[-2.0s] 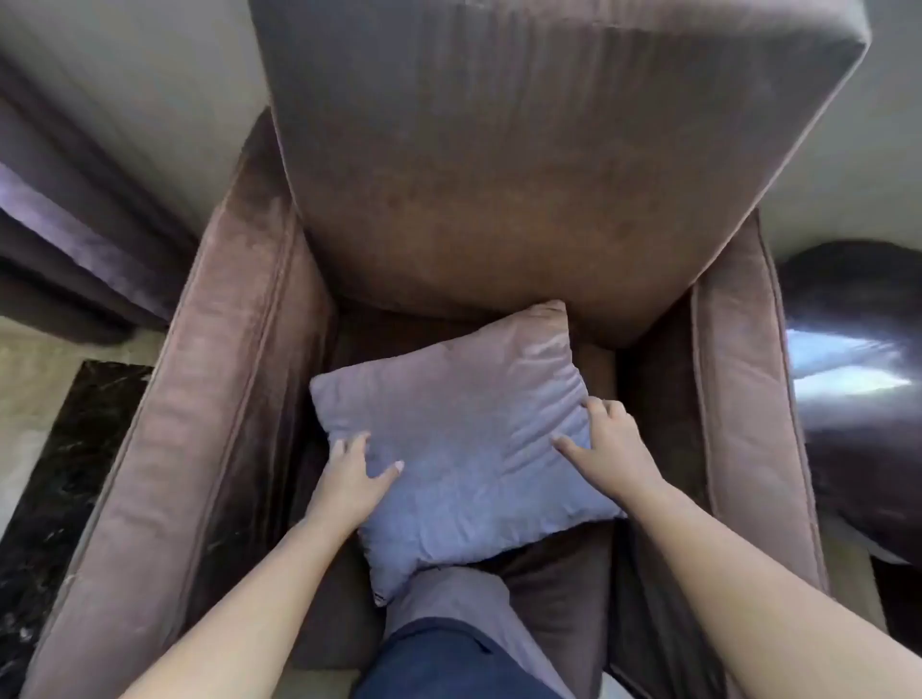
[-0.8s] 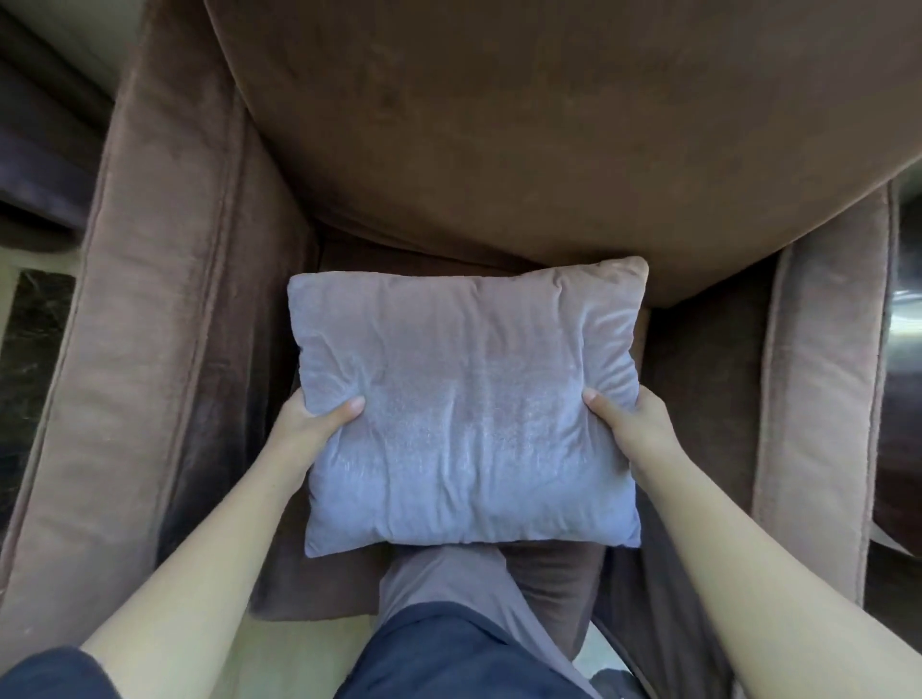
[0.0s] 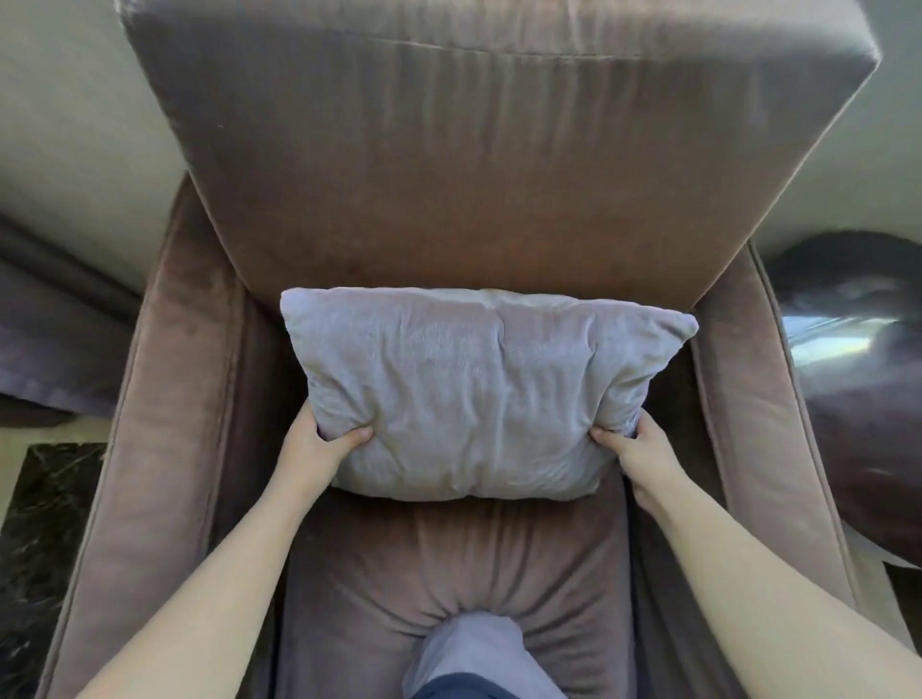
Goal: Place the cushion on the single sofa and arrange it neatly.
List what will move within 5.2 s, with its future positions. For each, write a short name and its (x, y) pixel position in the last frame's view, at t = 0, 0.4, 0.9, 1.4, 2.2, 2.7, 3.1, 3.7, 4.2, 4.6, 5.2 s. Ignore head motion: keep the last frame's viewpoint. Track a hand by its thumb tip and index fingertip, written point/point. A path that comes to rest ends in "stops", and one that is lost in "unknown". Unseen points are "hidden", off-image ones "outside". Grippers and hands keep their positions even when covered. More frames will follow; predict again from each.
wrinkled grey velvet cushion: (480, 392) (474, 391) (475, 391) (471, 393) (472, 392) (473, 407) (465, 418) (464, 401) (454, 395) (438, 396) (445, 384)
left hand: (375, 428)/(346, 386) (361, 406)/(338, 368) (301, 306)/(308, 307) (298, 303)/(296, 285) (368, 290)/(363, 296) (366, 316)/(358, 324) (375, 302)/(372, 311) (374, 290)/(368, 295) (340, 392)/(310, 387) (333, 431)/(343, 446) (342, 455)/(333, 470)
right hand: (586, 431)/(598, 404) (597, 403)/(617, 375) (653, 325)/(647, 325) (646, 320)/(658, 301) (594, 294)/(597, 307) (603, 314)/(603, 329) (576, 314)/(575, 326) (575, 295)/(575, 293) (364, 313)/(367, 290) (349, 293)/(358, 296) (352, 290)/(359, 295)

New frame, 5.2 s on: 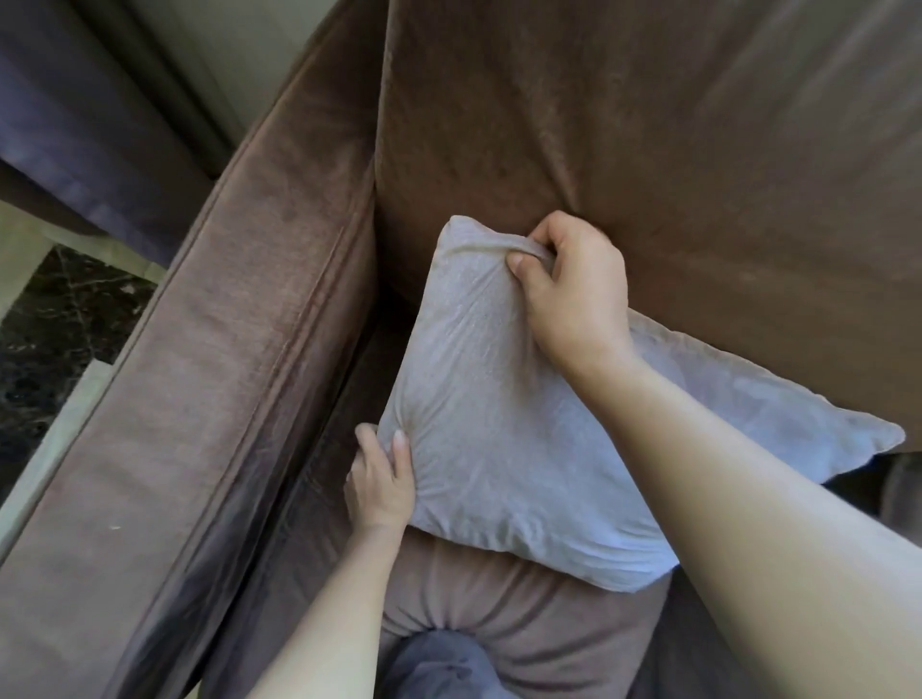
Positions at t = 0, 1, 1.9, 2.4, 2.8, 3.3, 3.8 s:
wrinkled grey velvet cushion: (576, 418) (588, 443) (624, 463) (637, 456) (633, 446) (627, 459) (608, 460)
left hand: (400, 433)/(376, 435) (462, 330)/(431, 315) (827, 464)/(824, 412) (880, 445)/(843, 428) (903, 437)/(854, 414) (824, 465)/(827, 398) (629, 409)/(601, 320)
right hand: (522, 249)/(531, 262) (548, 358)/(594, 304) (733, 500)/(823, 501) (696, 531)/(654, 534) (682, 547)/(643, 542) (715, 548)/(738, 534) (668, 544)/(770, 538)

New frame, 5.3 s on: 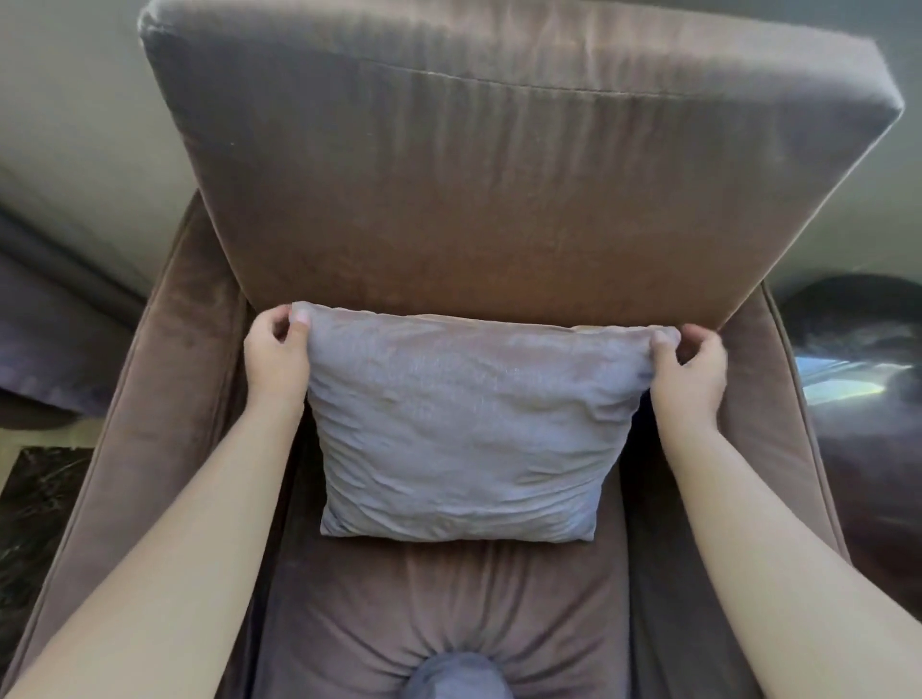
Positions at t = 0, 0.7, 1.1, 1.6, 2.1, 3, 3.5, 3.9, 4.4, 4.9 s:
wrinkled grey velvet cushion: (468, 425) (462, 451) (463, 481) (471, 424) (471, 424) (472, 415) (467, 415) (478, 420) (468, 425) (468, 425)
left hand: (303, 316)/(298, 310) (257, 345)/(266, 366) (284, 345)/(287, 368) (285, 301)/(296, 317) (283, 315)/(283, 312) (325, 525)/(325, 521) (324, 564)/(326, 562) (331, 555)/(322, 551) (460, 406)/(460, 392) (667, 371)/(672, 327)
right hand: (661, 337)/(675, 330) (695, 369)/(687, 395) (683, 383)/(677, 407) (688, 334)/(685, 345) (682, 338)/(693, 325) (307, 304)/(311, 301) (315, 280)/(312, 290) (313, 315)/(314, 293) (555, 430)/(580, 369) (597, 559)/(598, 551)

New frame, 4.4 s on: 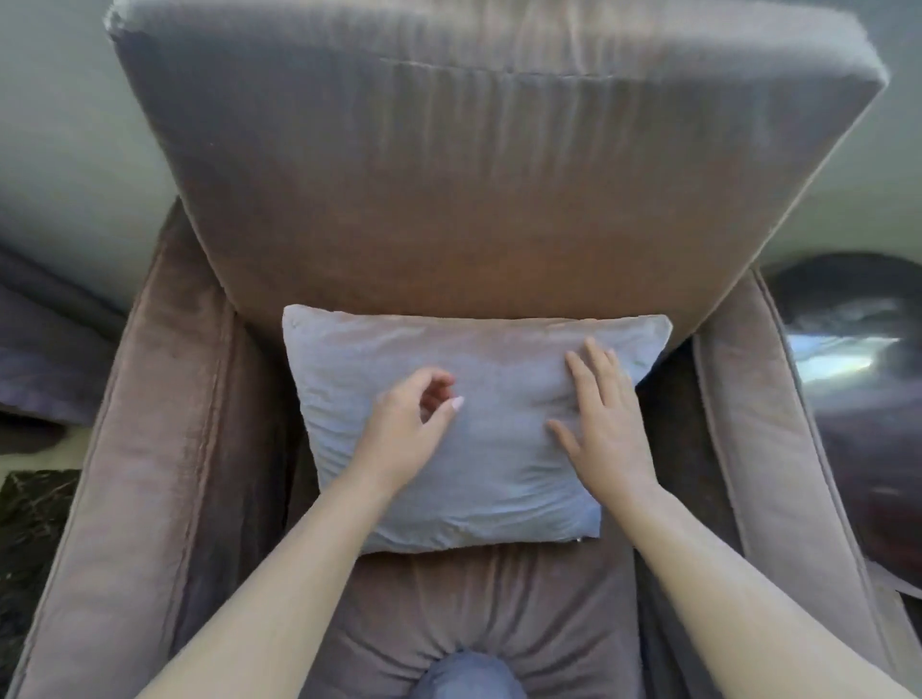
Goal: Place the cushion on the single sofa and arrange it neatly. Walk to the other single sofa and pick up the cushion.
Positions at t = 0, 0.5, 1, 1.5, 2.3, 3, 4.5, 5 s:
wrinkled grey velvet cushion: (464, 428) (464, 428) (481, 415) (487, 419) (471, 438) (471, 438) (471, 438) hidden
left hand: (457, 402)/(456, 388) (662, 356)/(664, 312) (668, 327)/(654, 324) (669, 303)/(654, 302) (462, 407)/(437, 338) (421, 434)/(396, 357) unknown
right hand: (554, 421)/(575, 358) (601, 548)/(602, 540) (591, 532)/(595, 539) (590, 554)/(598, 566) (495, 413)/(512, 336) (593, 445)/(605, 374) unknown

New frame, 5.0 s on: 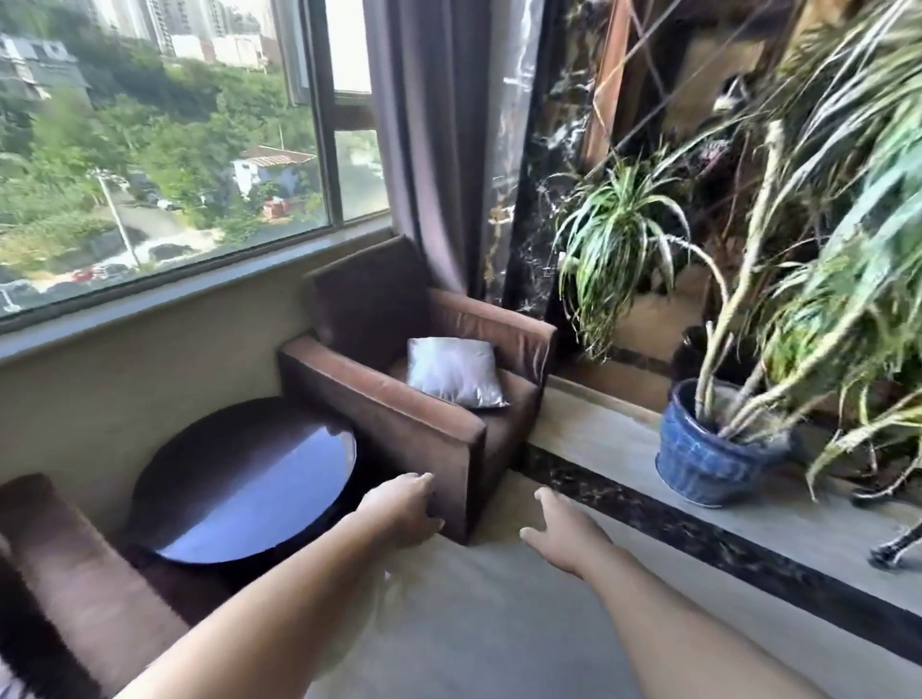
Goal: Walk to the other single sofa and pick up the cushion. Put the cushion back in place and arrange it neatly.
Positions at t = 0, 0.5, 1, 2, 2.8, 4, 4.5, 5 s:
plump silver-grey cushion: (455, 372) (455, 372) (455, 372) (455, 372) (457, 367) (429, 308) (412, 333) (419, 317)
left hand: (437, 520)/(426, 497) (511, 398)/(503, 385) (534, 339)/(527, 334) (455, 319)/(443, 326) (453, 368)/(439, 387) (417, 313)/(399, 327) (406, 339)/(384, 354) (402, 334)/(389, 335)
right hand: (522, 527)/(538, 500) (557, 411)/(569, 405) (573, 341)/(576, 340) (478, 305)/(472, 304) (448, 343)/(448, 343) (448, 294)/(442, 298) (437, 325)/(433, 330) (439, 308)/(435, 303)

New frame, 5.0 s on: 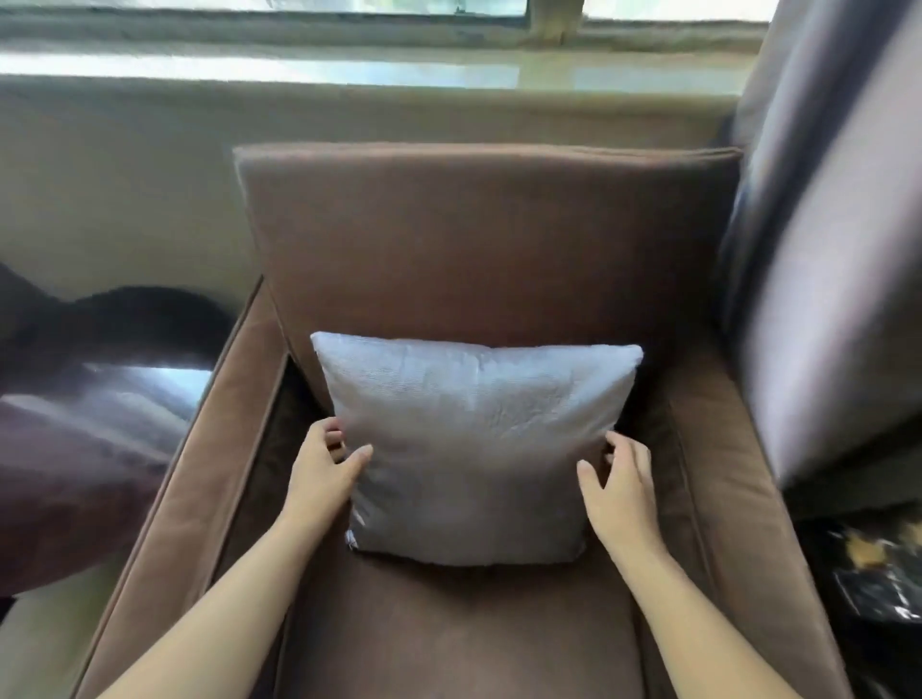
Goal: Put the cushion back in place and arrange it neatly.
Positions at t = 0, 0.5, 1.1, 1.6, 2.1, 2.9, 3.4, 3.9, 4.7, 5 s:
plump silver-grey cushion: (473, 447) (458, 446) (434, 432) (441, 439) (450, 446) (452, 444) (439, 429) (424, 419) (447, 415) (450, 419)
left hand: (370, 451)/(348, 423) (466, 400)/(450, 344) (447, 399)/(424, 354) (427, 365)/(414, 361) (386, 364)/(371, 363) (388, 364)/(361, 371) (338, 360)/(321, 347) (329, 390)/(339, 388) (355, 479)/(369, 502) (356, 490)/(364, 511)
right hand: (584, 464)/(605, 436) (458, 407)/(480, 344) (448, 405)/(463, 341) (463, 376)/(473, 354) (537, 362)/(551, 364) (542, 364)/(563, 382) (408, 350)/(427, 356) (338, 366)/(359, 368) (350, 345)/(368, 354) (352, 343)/(372, 356)

